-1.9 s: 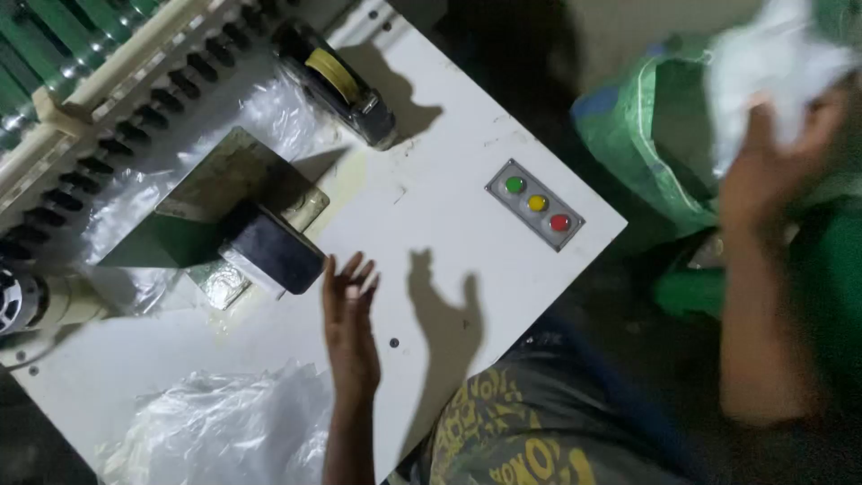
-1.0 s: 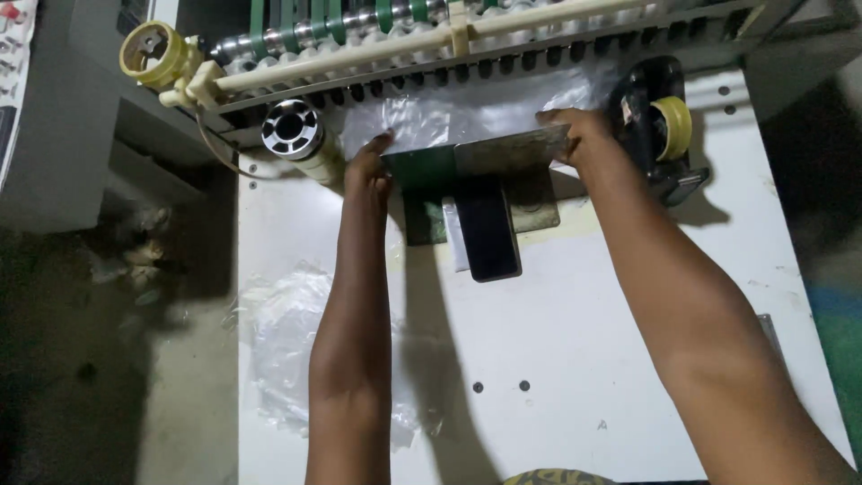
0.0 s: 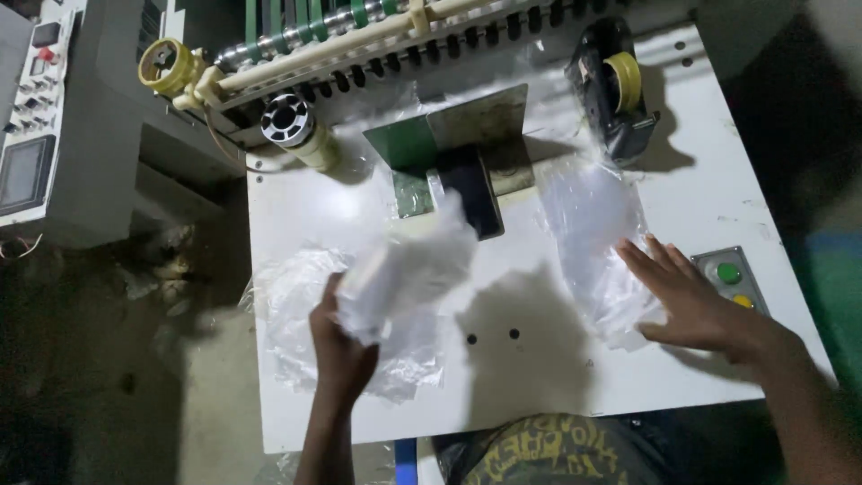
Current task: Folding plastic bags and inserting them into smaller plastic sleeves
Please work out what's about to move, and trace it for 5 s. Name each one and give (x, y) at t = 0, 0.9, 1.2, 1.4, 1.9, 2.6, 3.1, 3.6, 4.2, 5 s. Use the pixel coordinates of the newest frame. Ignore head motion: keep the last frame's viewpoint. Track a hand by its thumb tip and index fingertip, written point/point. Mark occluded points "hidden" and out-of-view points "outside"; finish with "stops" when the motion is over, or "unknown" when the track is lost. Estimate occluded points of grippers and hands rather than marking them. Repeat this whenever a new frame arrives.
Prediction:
stack of clear plastic bags: (404, 273) (511, 260) (533, 444) (518, 395) (521, 423) (509, 331) (527, 312) (506, 356) (546, 328) (498, 304)
small clear plastic sleeve: hidden hidden hidden hidden hidden hidden (405, 335) (453, 338) (484, 305) (496, 303)
left hand: (383, 309)/(375, 285) (492, 313)/(476, 286) (507, 463)/(513, 439) (482, 416)/(476, 460) (505, 435)/(505, 406) (488, 334)/(470, 304) (390, 331)/(392, 329) (448, 344)/(455, 333) (481, 349)/(480, 344) (556, 371)/(561, 352)
right hand: (640, 335)/(624, 246) (528, 306)/(573, 325) (570, 464)/(539, 437) (559, 384)/(554, 343) (534, 396)/(518, 408) (517, 354)/(521, 318) (536, 325)/(538, 302) (509, 366)/(493, 328) (575, 346)/(551, 313) (549, 332)/(535, 325)

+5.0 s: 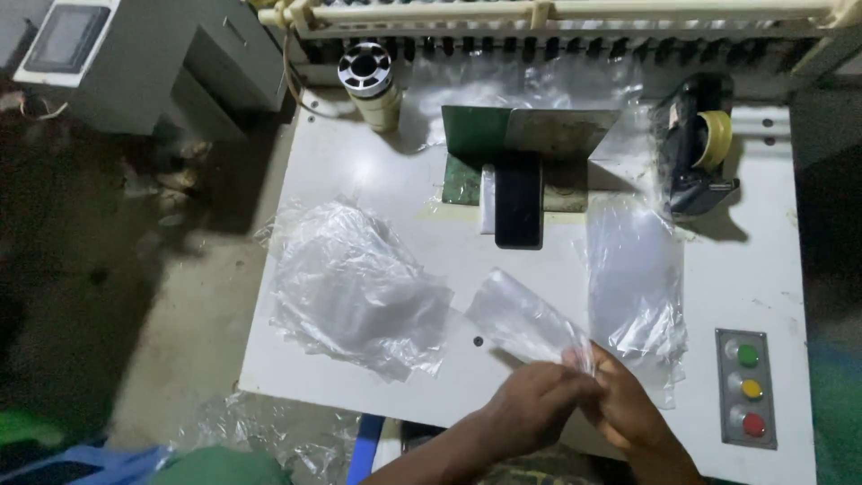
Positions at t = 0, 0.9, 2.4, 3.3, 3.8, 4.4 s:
stack of clear plastic bags: (532, 323) (536, 362) (531, 403) (545, 326) (564, 338) (594, 374)
small clear plastic sleeve: (528, 321) (536, 362) (531, 403) (545, 326) (564, 338) (594, 374)
left hand: (582, 407)/(593, 390) (525, 372)/(520, 329) (531, 374)/(526, 377) (529, 362)/(565, 349) (561, 371)/(583, 360) (589, 338)/(572, 295)
right hand: (567, 365)/(554, 353) (513, 402)/(515, 342) (546, 375)/(544, 389) (713, 154)/(702, 171) (645, 285)/(637, 268) (641, 329)/(682, 312)

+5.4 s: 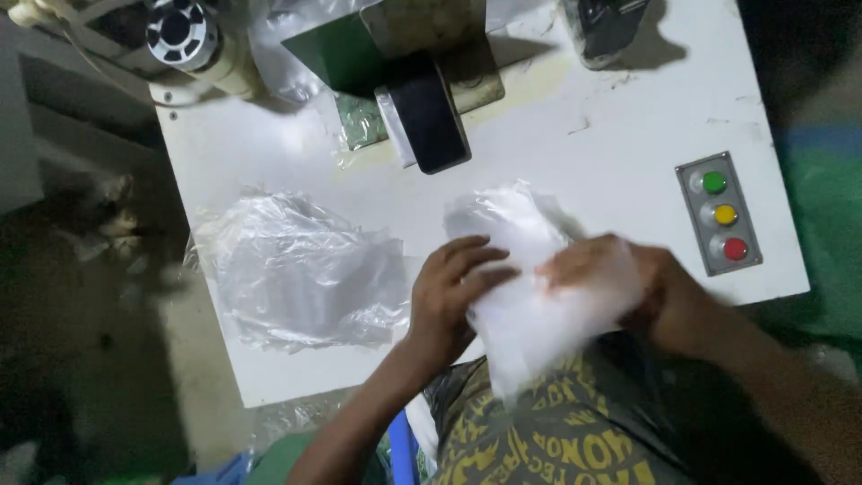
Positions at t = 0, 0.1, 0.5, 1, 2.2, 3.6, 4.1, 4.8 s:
stack of clear plastic bags: (545, 296) (533, 361) (506, 332) (499, 363) (543, 227) (466, 273) (505, 267) (515, 242)
small clear plastic sleeve: hidden hidden hidden hidden (380, 295) (464, 271) (507, 266) (516, 243)
left hand: (483, 285)/(504, 277) (490, 326)/(509, 323) (477, 369)/(480, 406) (485, 381)/(478, 343) (365, 289)/(368, 291) (541, 318)/(560, 298) (512, 277)/(483, 230) (492, 268)/(477, 228)
right hand: (577, 318)/(563, 283) (585, 361)/(538, 345) (548, 341)/(533, 298) (515, 344)/(490, 352) (540, 240)/(545, 244) (517, 278)/(495, 268) (523, 245)/(511, 238) (525, 254)/(527, 206)

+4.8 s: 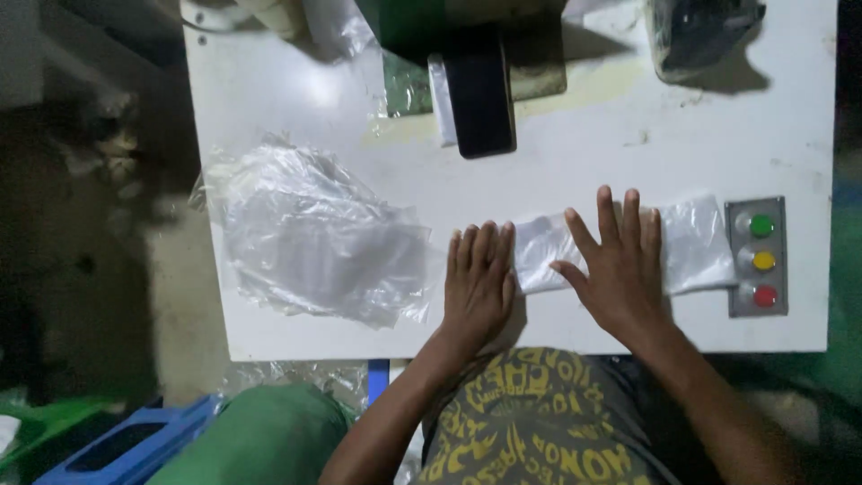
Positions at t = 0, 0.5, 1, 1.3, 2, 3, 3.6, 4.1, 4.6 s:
stack of clear plastic bags: (694, 245) (694, 245) (694, 245) (694, 245) (694, 245) (694, 245) (842, 262) hidden hidden
stack of clear plastic bags: (545, 253) (537, 322) (541, 323) (542, 285) (535, 265) (663, 302) (843, 269) hidden hidden
small clear plastic sleeve: (694, 245) (694, 245) (694, 245) (694, 245) (694, 245) (694, 245) (842, 262) hidden hidden
small clear plastic sleeve: (545, 253) (537, 322) (541, 323) (542, 285) (535, 265) (663, 302) (843, 269) hidden hidden
left hand: (515, 273)/(508, 230) (525, 289)/(520, 279) (522, 299)/(520, 299) (516, 285)/(534, 272) (530, 299)/(550, 278) (654, 280)/(673, 281) (647, 287)/(624, 238) (539, 278)/(546, 253) (415, 289)/(431, 276)
right hand: (552, 266)/(565, 218) (534, 293)/(531, 280) (546, 300)/(549, 303) (560, 268)/(551, 260) outside/(740, 8) (661, 298)/(663, 307) outside unknown

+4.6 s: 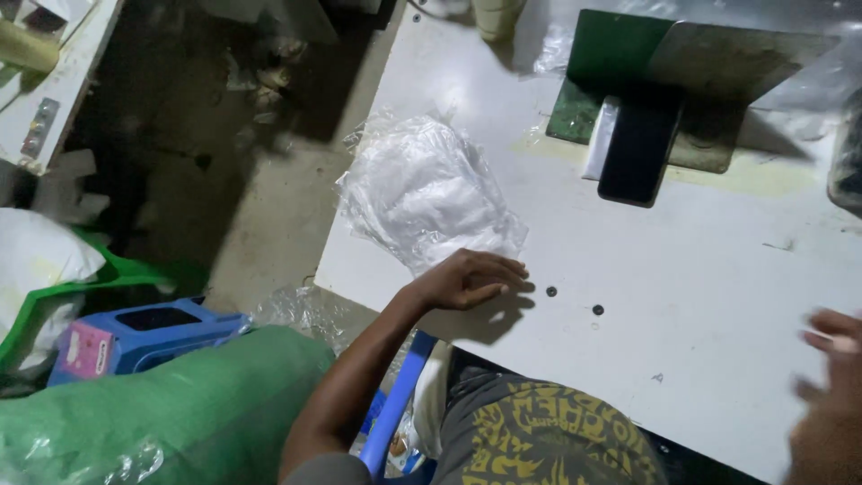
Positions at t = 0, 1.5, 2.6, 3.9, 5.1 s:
stack of clear plastic bags: (559, 34) (515, 81) (606, 375) (655, 315) (604, 341)
stack of clear plastic bags: (815, 74) (769, 243) (761, 266) stops
left hand: (509, 288)/(526, 284) (512, 92)/(484, 79) (564, 343)/(583, 332) (590, 311)/(574, 270) (569, 319)/(584, 323)
right hand: (803, 315)/(821, 300) (785, 311)/(785, 273) (665, 400)/(628, 385) (649, 336)/(656, 331) (617, 359)/(606, 318)

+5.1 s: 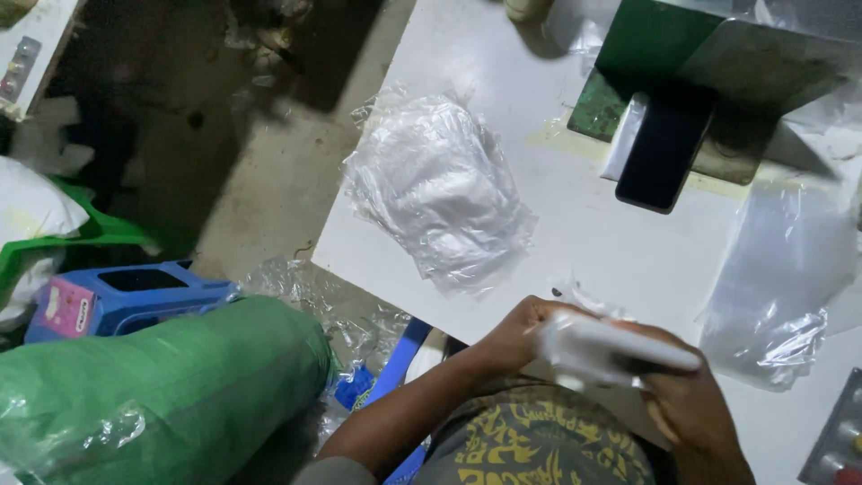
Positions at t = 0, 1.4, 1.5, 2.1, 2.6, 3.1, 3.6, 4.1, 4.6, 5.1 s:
stack of clear plastic bags: (613, 350) (631, 336) (639, 326) (643, 320) (620, 360) (627, 380) (704, 338) (688, 319) (707, 325) (718, 388)
small clear plastic sleeve: (572, 317) (631, 336) (639, 326) (643, 320) (620, 360) (627, 380) (704, 338) (688, 319) (707, 325) (718, 388)
left hand: (585, 328)/(600, 333) (616, 341)/(625, 286) (622, 342)/(626, 284) (602, 318)/(620, 275) (607, 331)/(606, 310) (617, 349)/(633, 335) (634, 309)/(654, 305) (627, 327)/(654, 322) (682, 362)/(695, 352) (730, 341)/(723, 287)
right hand: (628, 371)/(619, 328) (651, 314)/(635, 311) (684, 322)/(679, 303) (633, 325)/(671, 285) (620, 338)/(625, 318) (628, 362)/(632, 364) (825, 280)/(843, 256) outside (710, 339)/(720, 321) (816, 313)/(851, 319)

